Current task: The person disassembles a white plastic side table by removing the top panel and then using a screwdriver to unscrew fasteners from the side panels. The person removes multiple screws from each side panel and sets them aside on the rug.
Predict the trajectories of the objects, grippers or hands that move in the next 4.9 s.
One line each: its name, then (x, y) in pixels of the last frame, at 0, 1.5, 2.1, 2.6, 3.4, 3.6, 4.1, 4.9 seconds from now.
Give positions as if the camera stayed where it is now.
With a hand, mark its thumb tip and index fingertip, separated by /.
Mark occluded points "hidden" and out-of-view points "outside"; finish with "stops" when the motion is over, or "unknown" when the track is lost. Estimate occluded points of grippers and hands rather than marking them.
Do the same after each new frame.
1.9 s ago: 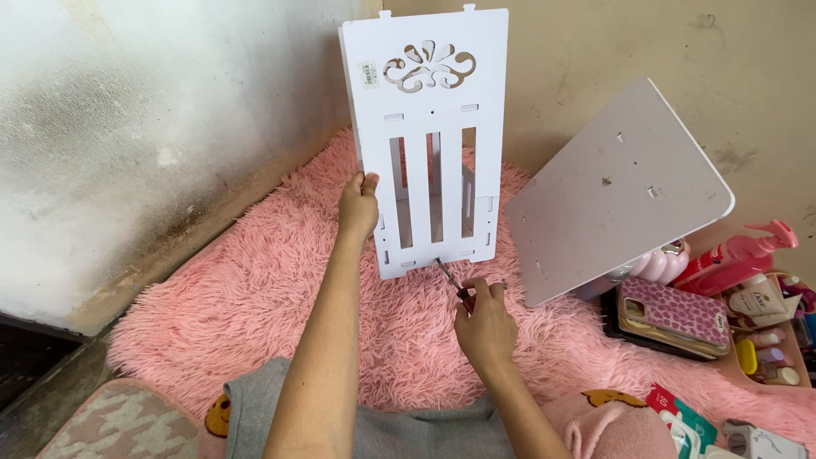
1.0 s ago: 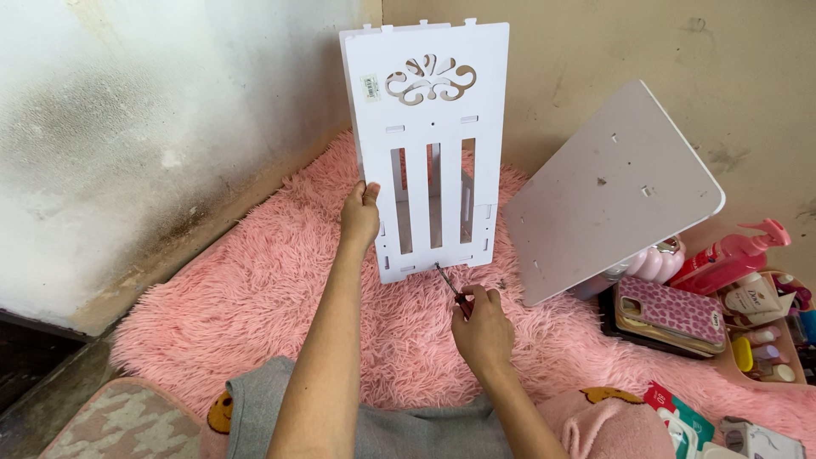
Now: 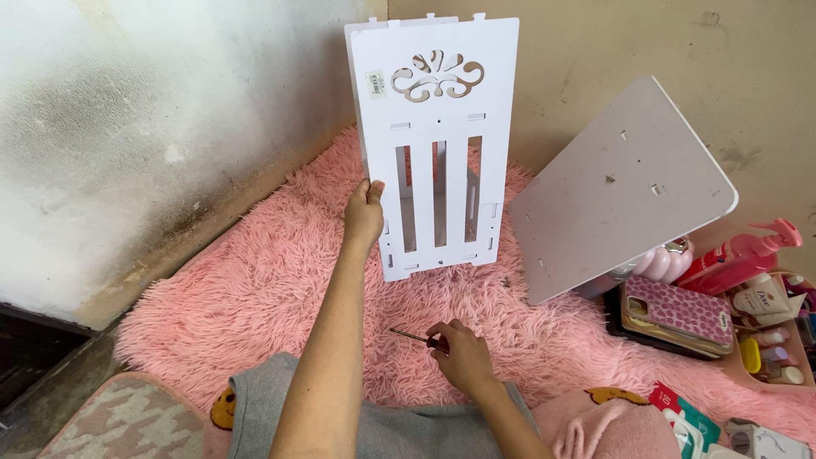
small metal screw: (440, 264) (440, 264) (440, 264) (441, 263) (442, 261) (443, 262) (470, 283) (511, 287)
right hand: (433, 354)/(431, 337) (431, 360)/(430, 347) (443, 286)/(448, 285) (437, 263)/(446, 272) (437, 264)/(447, 265) (439, 268)/(448, 265) (462, 285)/(472, 285) (506, 292)/(514, 290)

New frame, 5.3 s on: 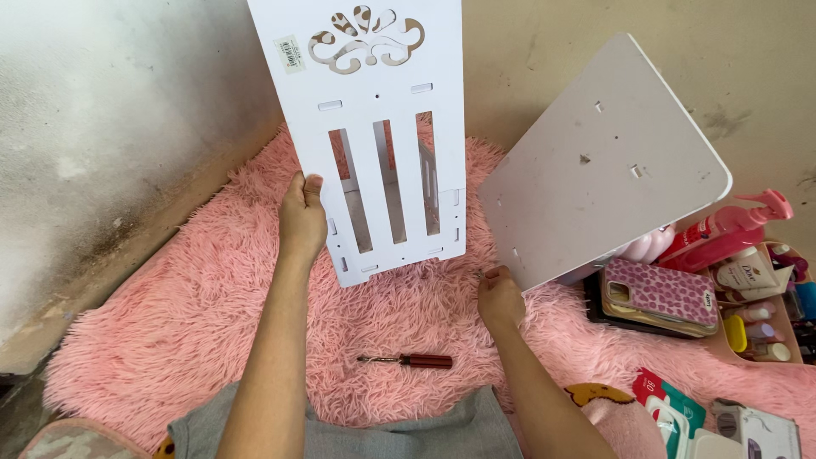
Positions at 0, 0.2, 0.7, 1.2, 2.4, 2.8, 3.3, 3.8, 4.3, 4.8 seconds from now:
white plastic side table frame: (383, 131) (383, 130) (387, 137) (392, 144) (394, 148) (396, 148) (396, 149) (400, 157) (401, 174) (404, 180)
red-handled screwdriver: (405, 360) (405, 360) (405, 360) (396, 357) (395, 347) (375, 342) (369, 350) (404, 330) (421, 335) (447, 333)
left hand: (315, 172)/(325, 183) (315, 173)/(325, 182) (321, 177)/(328, 184) (325, 183)/(333, 191) (327, 187)/(331, 185) (327, 186)/(332, 185) (328, 187)/(332, 186) (334, 199)/(340, 202) (343, 234)/(347, 231) (346, 256)/(349, 254)
right hand: (484, 281)/(490, 277) (481, 281)/(487, 277) (408, 322)/(413, 319) (399, 362)/(405, 353) (399, 358)/(400, 341) (372, 341)/(377, 328) (364, 352)/(373, 340) (401, 328)/(412, 321) (414, 329)/(429, 329) (441, 324)/(456, 324)

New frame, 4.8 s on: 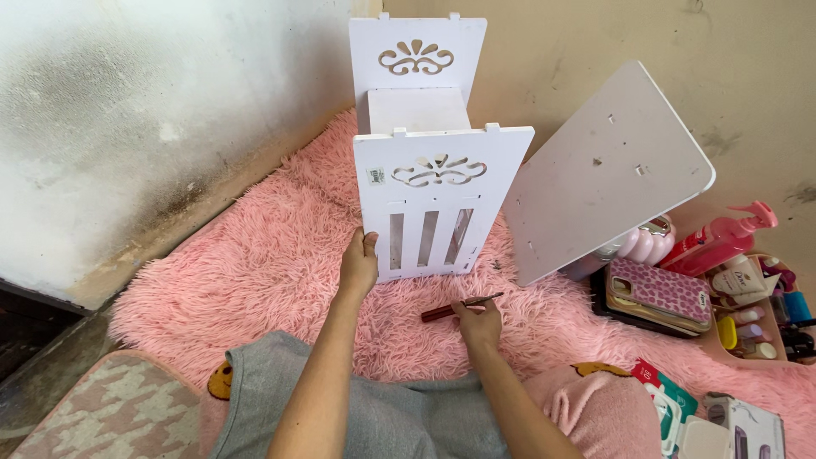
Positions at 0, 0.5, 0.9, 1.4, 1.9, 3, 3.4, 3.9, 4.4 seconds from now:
white plastic side table frame: (430, 167) (429, 169) (429, 169) (429, 169) (429, 169) (436, 166) (436, 159) (429, 156) (424, 151)
red-handled screwdriver: (460, 306) (471, 299) (460, 298) (448, 287) (448, 291) (434, 304) (454, 303) (463, 298) (465, 298)
left hand: (373, 232)/(374, 231) (384, 284)/(362, 275) (412, 316)/(408, 299) (436, 314)/(431, 303) (407, 292)/(395, 280) (400, 235)/(384, 230) (403, 224)/(389, 222) (399, 208)/(381, 210) (394, 196)/(378, 204)
right hand: (453, 302)/(466, 303) (466, 295)/(478, 293) (454, 292)/(467, 291) (447, 284)/(449, 285) (439, 294)/(445, 293) (420, 307)/(434, 311) (440, 300)/(451, 313) (453, 295)/(461, 307) (456, 298)/(467, 298)

